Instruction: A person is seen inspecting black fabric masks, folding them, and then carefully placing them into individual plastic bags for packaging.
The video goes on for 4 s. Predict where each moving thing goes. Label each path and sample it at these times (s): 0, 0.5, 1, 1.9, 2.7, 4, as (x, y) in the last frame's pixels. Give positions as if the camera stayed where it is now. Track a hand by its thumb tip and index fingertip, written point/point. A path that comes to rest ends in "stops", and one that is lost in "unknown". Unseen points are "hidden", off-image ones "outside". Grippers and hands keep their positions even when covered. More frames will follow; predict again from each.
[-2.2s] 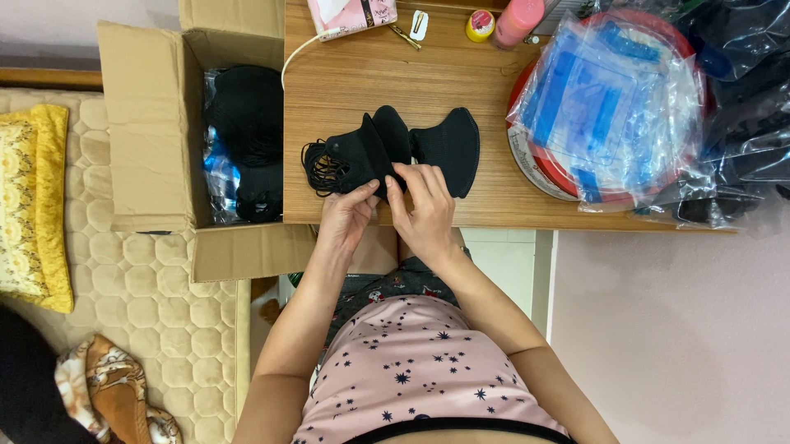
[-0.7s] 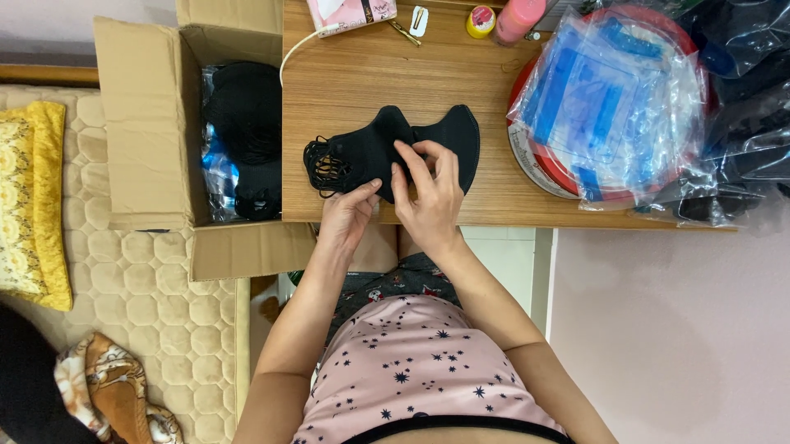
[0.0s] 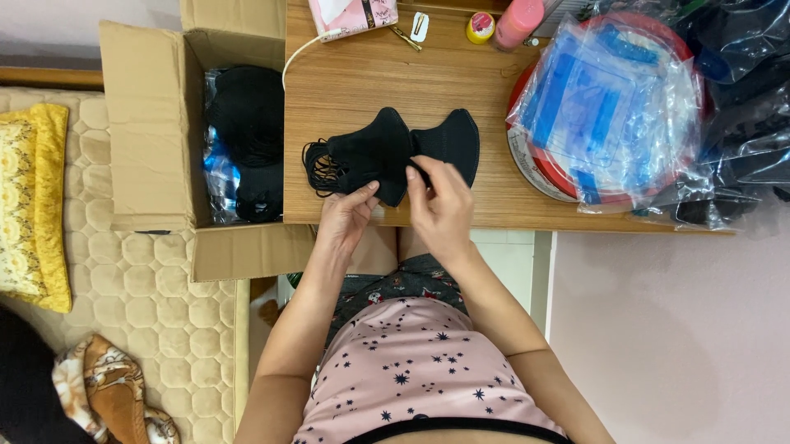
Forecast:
black fabric mask: (377, 157) (445, 150) (446, 152) (446, 150) (446, 150) hidden
black fabric mask: hidden (360, 151) (369, 153) (374, 157) (362, 156) (447, 149)
right hand: (414, 169)/(410, 158) (467, 156)/(467, 155) (464, 160)/(478, 147) (433, 165)/(436, 142) (388, 184)/(384, 167) (470, 159)/(472, 154)

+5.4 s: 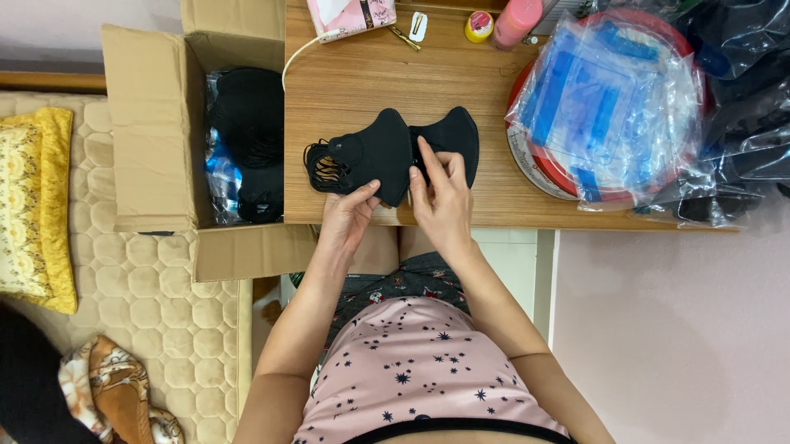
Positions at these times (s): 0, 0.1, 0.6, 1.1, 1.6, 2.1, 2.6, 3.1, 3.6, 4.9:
black fabric mask: (373, 157) (374, 158) (374, 158) (365, 159) (409, 156) (444, 152) (446, 151) (450, 149) (450, 149) hidden
black fabric mask: hidden hidden hidden hidden hidden (363, 154) (368, 156) (373, 159) (372, 157) (448, 148)
right hand: (416, 169)/(418, 141) (413, 170)/(417, 138) (402, 175)/(415, 137) (386, 185)/(390, 162) (444, 172)/(442, 167) (463, 163)/(465, 160) (463, 165)/(478, 146) (414, 171)/(418, 145) (388, 185)/(395, 148) (474, 155)/(480, 145)

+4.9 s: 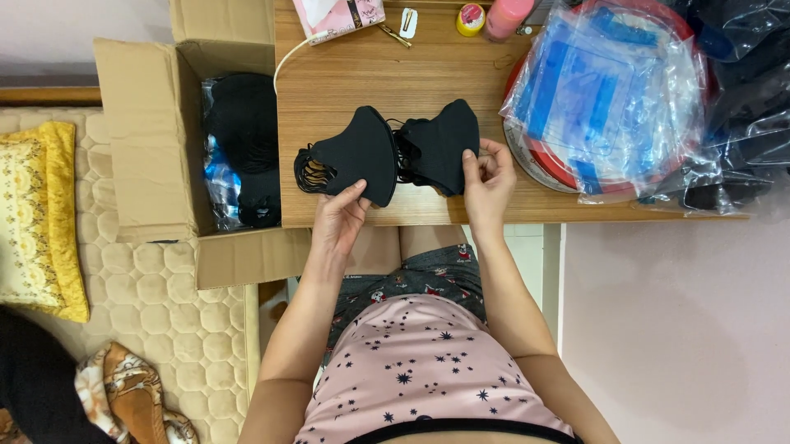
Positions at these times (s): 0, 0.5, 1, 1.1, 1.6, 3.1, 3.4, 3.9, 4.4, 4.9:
black fabric mask: (358, 157) (361, 159) (366, 160) (367, 160) (367, 160) (440, 143) stops
right hand: (469, 153)/(475, 143) (462, 154)/(476, 139) (442, 158)/(447, 139) (422, 165)/(423, 144) (390, 175)/(395, 137) (466, 153)/(464, 153) (465, 154)/(473, 144) (405, 179)/(406, 146) (410, 172)/(413, 136) (388, 183)/(401, 140)

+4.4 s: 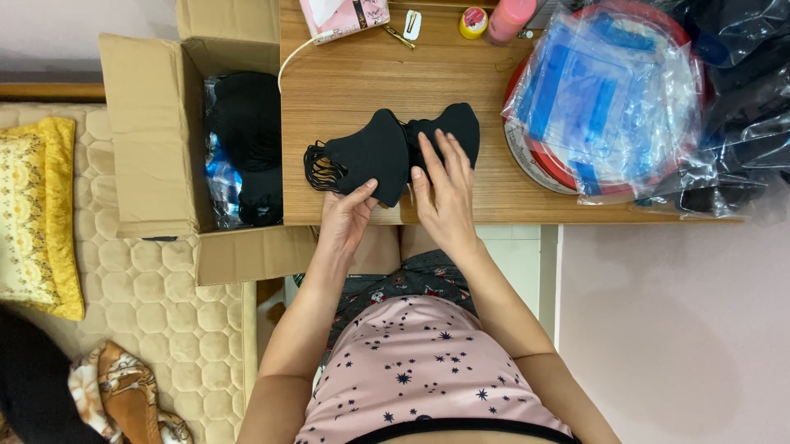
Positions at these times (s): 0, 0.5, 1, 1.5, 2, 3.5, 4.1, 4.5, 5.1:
black fabric mask: (372, 158) (372, 158) (373, 158) (373, 158) (379, 160) (443, 149) stops
black fabric mask: hidden hidden hidden hidden hidden (371, 158) (374, 159) (363, 158) (389, 161)
right hand: (414, 170)/(418, 135) (392, 181)/(406, 139) (398, 172)/(409, 133) (394, 175)/(401, 161) (408, 178)/(404, 168) (465, 155)/(473, 145) (402, 178)/(414, 140) (379, 193)/(382, 167) (428, 175)/(430, 162)

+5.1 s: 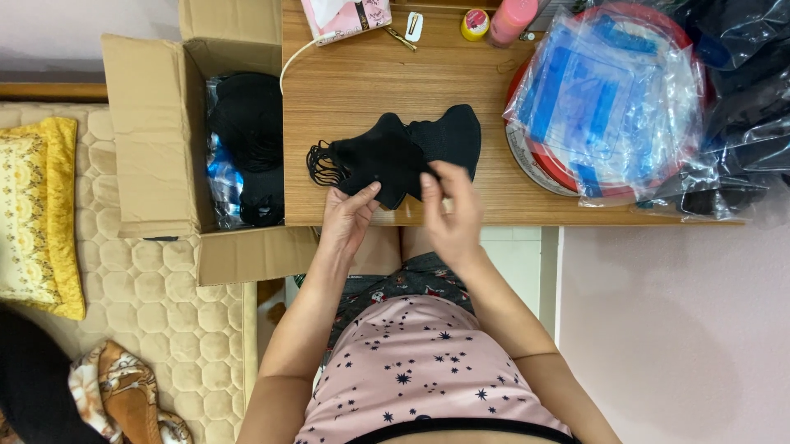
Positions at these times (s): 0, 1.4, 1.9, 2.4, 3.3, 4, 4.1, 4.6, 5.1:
black fabric mask: (390, 162) (445, 148) (447, 147) (447, 147) hidden hidden hidden hidden hidden
black fabric mask: hidden (373, 157) (376, 159) (362, 158) (452, 135) (444, 146) (444, 147) (444, 148) (451, 136)
left hand: (380, 186)/(369, 171) (378, 182)/(356, 183) (382, 180)/(362, 181) (382, 181)/(370, 173) (371, 184)/(354, 174) (372, 183)/(354, 174) (373, 182)/(355, 176) (376, 186)/(359, 177) (379, 186)/(367, 174)
right hand: (428, 176)/(431, 163) (467, 158)/(466, 144) (412, 172)/(414, 145) (384, 190)/(384, 169) (480, 151)/(477, 151) (467, 162)/(469, 141) (466, 162)/(463, 145) (466, 163)/(463, 146) (397, 176)/(406, 138)

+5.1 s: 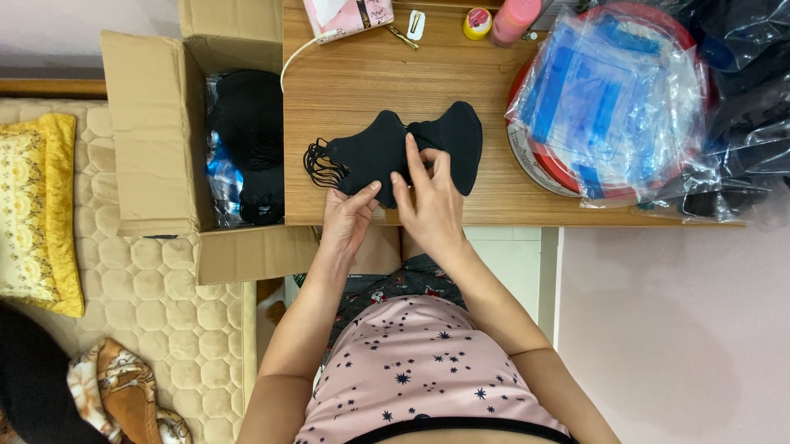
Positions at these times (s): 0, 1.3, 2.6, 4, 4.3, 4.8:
black fabric mask: (373, 158) (421, 159) (443, 149) stops
right hand: (398, 175)/(407, 137) (449, 174)/(447, 170) (465, 157)/(460, 144) (380, 199)/(383, 168) (390, 187)/(386, 175) (425, 182)/(420, 171)

